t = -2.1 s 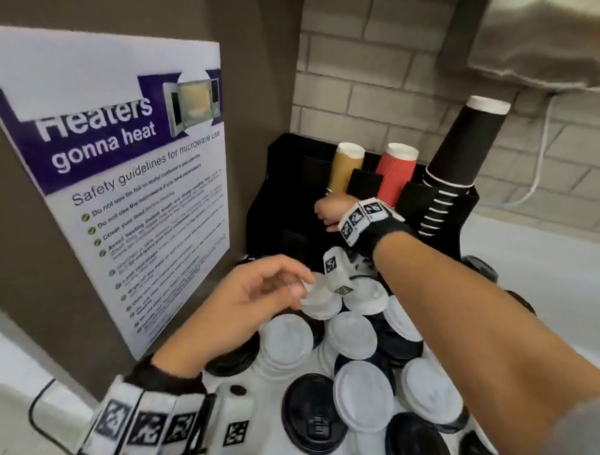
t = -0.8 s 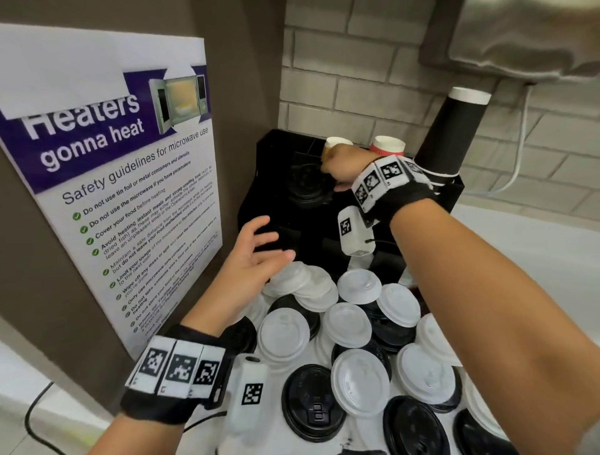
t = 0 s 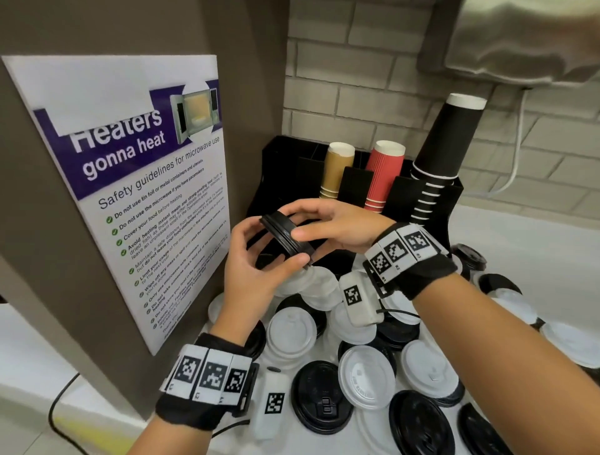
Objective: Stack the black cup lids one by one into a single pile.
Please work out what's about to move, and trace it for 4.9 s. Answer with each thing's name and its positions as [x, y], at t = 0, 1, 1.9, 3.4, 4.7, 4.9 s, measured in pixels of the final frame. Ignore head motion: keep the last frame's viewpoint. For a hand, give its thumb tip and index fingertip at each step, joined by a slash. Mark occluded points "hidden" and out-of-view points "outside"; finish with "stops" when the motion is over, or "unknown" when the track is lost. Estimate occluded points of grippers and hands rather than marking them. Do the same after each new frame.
stack of black cup lids: [286, 235] [288, 245] [265, 302] [262, 290] [236, 297] [232, 302]
black cup lid: hidden hidden [253, 265] [263, 275] hidden hidden
left hand: [307, 261]/[268, 218] [270, 234]/[280, 245] [257, 277]/[264, 273] [240, 271]/[266, 263] [226, 266]/[248, 275] [222, 269]/[241, 275]
right hand: [292, 233]/[275, 217] [291, 252]/[279, 216] [249, 259]/[253, 253] [271, 288]/[244, 260] [244, 248]/[252, 247] [241, 279]/[254, 263]

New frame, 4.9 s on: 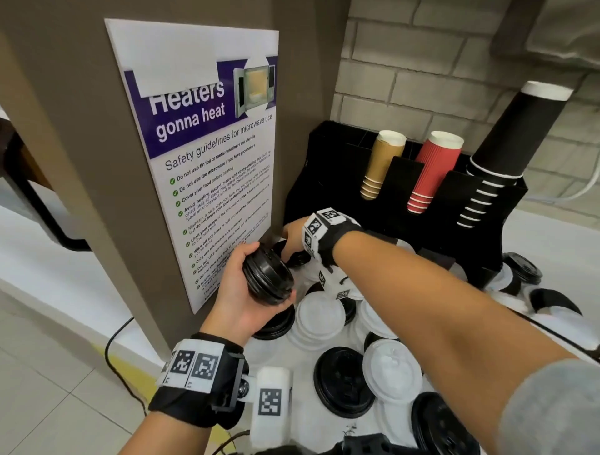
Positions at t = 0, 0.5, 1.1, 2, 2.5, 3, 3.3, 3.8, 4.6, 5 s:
stack of black cup lids: [268, 276] [270, 283] [272, 274] [282, 276] [275, 242] [268, 233] [264, 228] [296, 261] [322, 279] [294, 256]
black cup lid: [289, 253] [283, 249] [289, 234] [292, 282] hidden hidden hidden hidden hidden hidden
black cup lid: [274, 321] [274, 321] [274, 321] [274, 321] [274, 321] [260, 312] [267, 297] [337, 251] [341, 283] hidden
left hand: [262, 244]/[279, 252] [270, 253]/[281, 258] [265, 243]/[283, 247] [269, 236]/[307, 239] [268, 206]/[280, 221] [262, 197]/[274, 207] [256, 194]/[270, 202] [298, 229]/[318, 230] [330, 245]/[345, 245] [304, 241]/[300, 226]
right hand: [277, 257]/[290, 245] [271, 257]/[291, 248] [278, 217]/[277, 226] [293, 279]/[275, 239] [283, 291]/[280, 285] [252, 331]/[262, 285] [249, 301]/[251, 276] [333, 241]/[317, 230] [335, 295]/[336, 241] [333, 379]/[323, 326]

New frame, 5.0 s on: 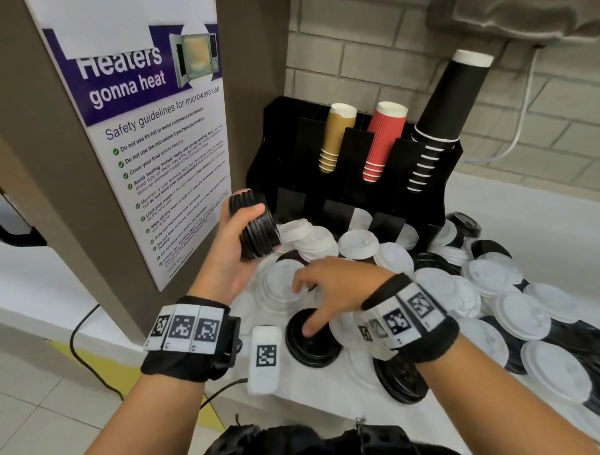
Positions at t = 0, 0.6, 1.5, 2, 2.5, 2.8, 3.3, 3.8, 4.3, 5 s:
stack of black cup lids: [254, 225] [240, 220] [276, 234] [277, 228] [273, 225] [256, 220] [233, 213] [236, 214] [251, 219] [323, 243]
black cup lid: [313, 338] [288, 290] [291, 231] [294, 225] [290, 221] hidden hidden hidden hidden hidden
black cup lid: [292, 263] [292, 263] [292, 263] [292, 263] [292, 263] [292, 263] [292, 263] [291, 273] [302, 198] [348, 238]
white cup lid: [284, 281] [284, 281] [284, 281] [284, 281] [284, 281] [284, 281] [268, 257] hidden hidden hidden
left hand: [262, 208]/[258, 198] [243, 202]/[246, 199] [270, 202]/[287, 204] [280, 210]/[283, 198] [273, 196]/[284, 194] [254, 197]/[268, 194] [231, 194]/[251, 193] [231, 195]/[249, 192] [250, 198]/[264, 187] [331, 227]/[332, 209]
right hand: [300, 333]/[290, 290] [290, 308]/[274, 265] [296, 252]/[285, 197] [294, 246]/[286, 191] [292, 243]/[281, 187] [286, 212]/[282, 194] [265, 267]/[256, 236] [310, 285]/[277, 249] [305, 220]/[304, 185] [343, 263]/[343, 205]

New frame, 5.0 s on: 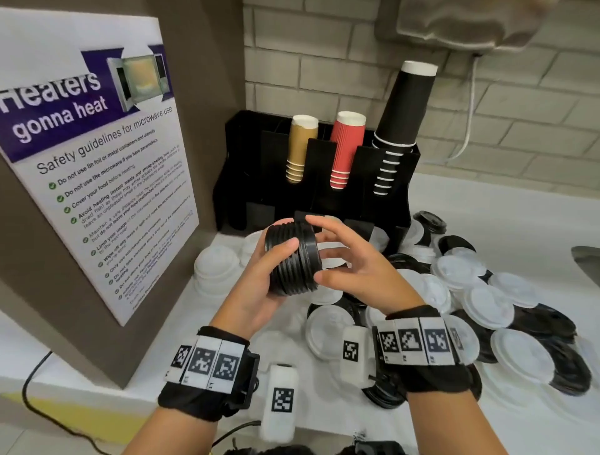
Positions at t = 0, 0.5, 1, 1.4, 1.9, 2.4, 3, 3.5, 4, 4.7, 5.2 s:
stack of black cup lids: [292, 258] [255, 241] [221, 237] [218, 232] [229, 234] [263, 238] [291, 245] [275, 241] [253, 238] [250, 235] [259, 241]
black cup lid: hidden hidden hidden [300, 258] [296, 253] [306, 209] [310, 242] hidden hidden hidden hidden
white cup lid: [288, 259] [288, 259] [283, 260] [258, 284] [258, 284] hidden hidden hidden hidden hidden hidden
white cup lid: [330, 331] [330, 331] [330, 331] [330, 331] [330, 331] [330, 331] [330, 331] [330, 331] [330, 331] [310, 286] [293, 279]
left hand: [297, 242]/[299, 222] [255, 224]/[260, 213] [217, 216]/[225, 205] [213, 212]/[220, 203] [224, 214]/[229, 208] [264, 219]/[264, 211] [297, 231]/[293, 212] [283, 230]/[276, 210] [262, 228]/[254, 208] [255, 224]/[253, 208] [263, 231]/[259, 215]
right hand: [313, 276]/[308, 218] [305, 231]/[301, 192] [289, 284]/[272, 239] [270, 244]/[273, 220] [301, 272]/[283, 237] [305, 221]/[307, 185] [314, 258]/[308, 209] [306, 232]/[299, 209] [301, 297]/[305, 262] [304, 313]/[290, 264] [331, 343]/[321, 296]

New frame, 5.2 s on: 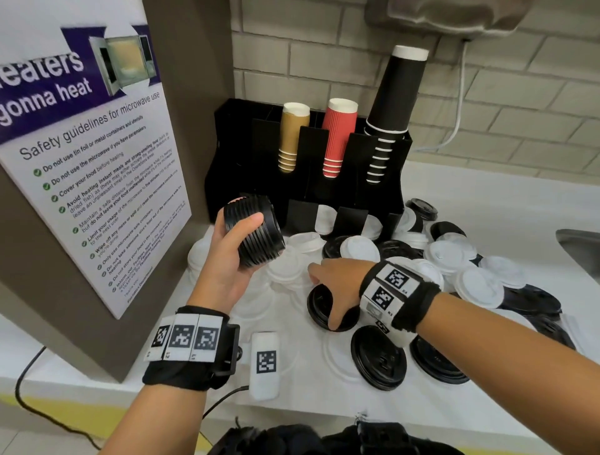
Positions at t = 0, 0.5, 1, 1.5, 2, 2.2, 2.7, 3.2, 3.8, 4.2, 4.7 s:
stack of black cup lids: [254, 230] [269, 233] [275, 242] [274, 244] [280, 241] [282, 236] [291, 240] [313, 246] [327, 241] [310, 243] [288, 237]
black cup lid: [332, 306] [306, 228] [296, 241] [294, 243] hidden hidden hidden hidden hidden hidden hidden
black cup lid: [378, 356] [378, 356] [378, 356] [378, 356] [378, 356] [378, 357] [366, 316] [342, 244] [341, 224] [317, 224] [292, 223]
left hand: [259, 219]/[253, 204] [275, 221]/[272, 204] [281, 235]/[279, 211] [282, 240]/[279, 212] [284, 231]/[281, 219] [286, 227]/[283, 217] [296, 230]/[291, 220] [321, 239]/[318, 218] [311, 215]/[343, 217] [291, 216]/[317, 217] [267, 215]/[288, 217]
right hand: [329, 329]/[318, 283] [304, 233]/[304, 202] [299, 244]/[294, 204] [294, 247]/[293, 207] [328, 301]/[316, 270] [382, 388]/[349, 325] [367, 346]/[351, 289] [346, 254]/[340, 207] [336, 235]/[340, 203] [317, 223]/[309, 209] [347, 266]/[343, 234]

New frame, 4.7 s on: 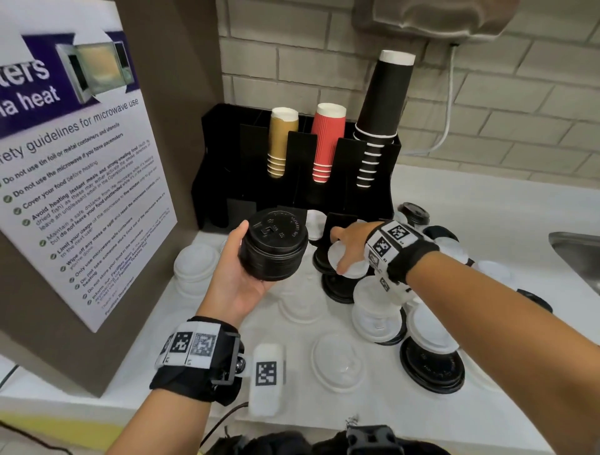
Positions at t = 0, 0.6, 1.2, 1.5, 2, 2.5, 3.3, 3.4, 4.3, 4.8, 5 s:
stack of black cup lids: [273, 245] [276, 250] [309, 255] [325, 266] [325, 265] [300, 250] [298, 252] [298, 251] [314, 259] [330, 264] [331, 264]
black cup lid: [277, 230] [276, 234] [312, 236] hidden hidden hidden hidden hidden hidden hidden hidden
black cup lid: [324, 259] [326, 256] [342, 215] [332, 237] [331, 244] [302, 232] [301, 233] [302, 232] [317, 239] hidden hidden
black cup lid: [340, 286] [340, 286] [340, 286] [341, 286] [342, 287] [343, 287] [344, 268] [343, 264] [344, 230] [341, 241] [342, 241]
left hand: [251, 223]/[274, 223] [246, 226]/[274, 227] [303, 257]/[304, 221] [319, 259]/[320, 229] [315, 257]/[319, 232] [289, 246]/[293, 220] [284, 248]/[288, 222] [283, 247]/[287, 221] [314, 257]/[305, 226] [323, 264]/[319, 229] [334, 263]/[322, 228]
right hand: [335, 272]/[332, 240] [321, 271]/[316, 241] [342, 205]/[330, 198] [337, 235]/[326, 220] [332, 248]/[322, 228] [330, 272]/[342, 254] [332, 267]/[338, 246] [328, 276]/[336, 249] [345, 229]/[336, 207] [335, 248]/[331, 227] [335, 249]/[331, 227]

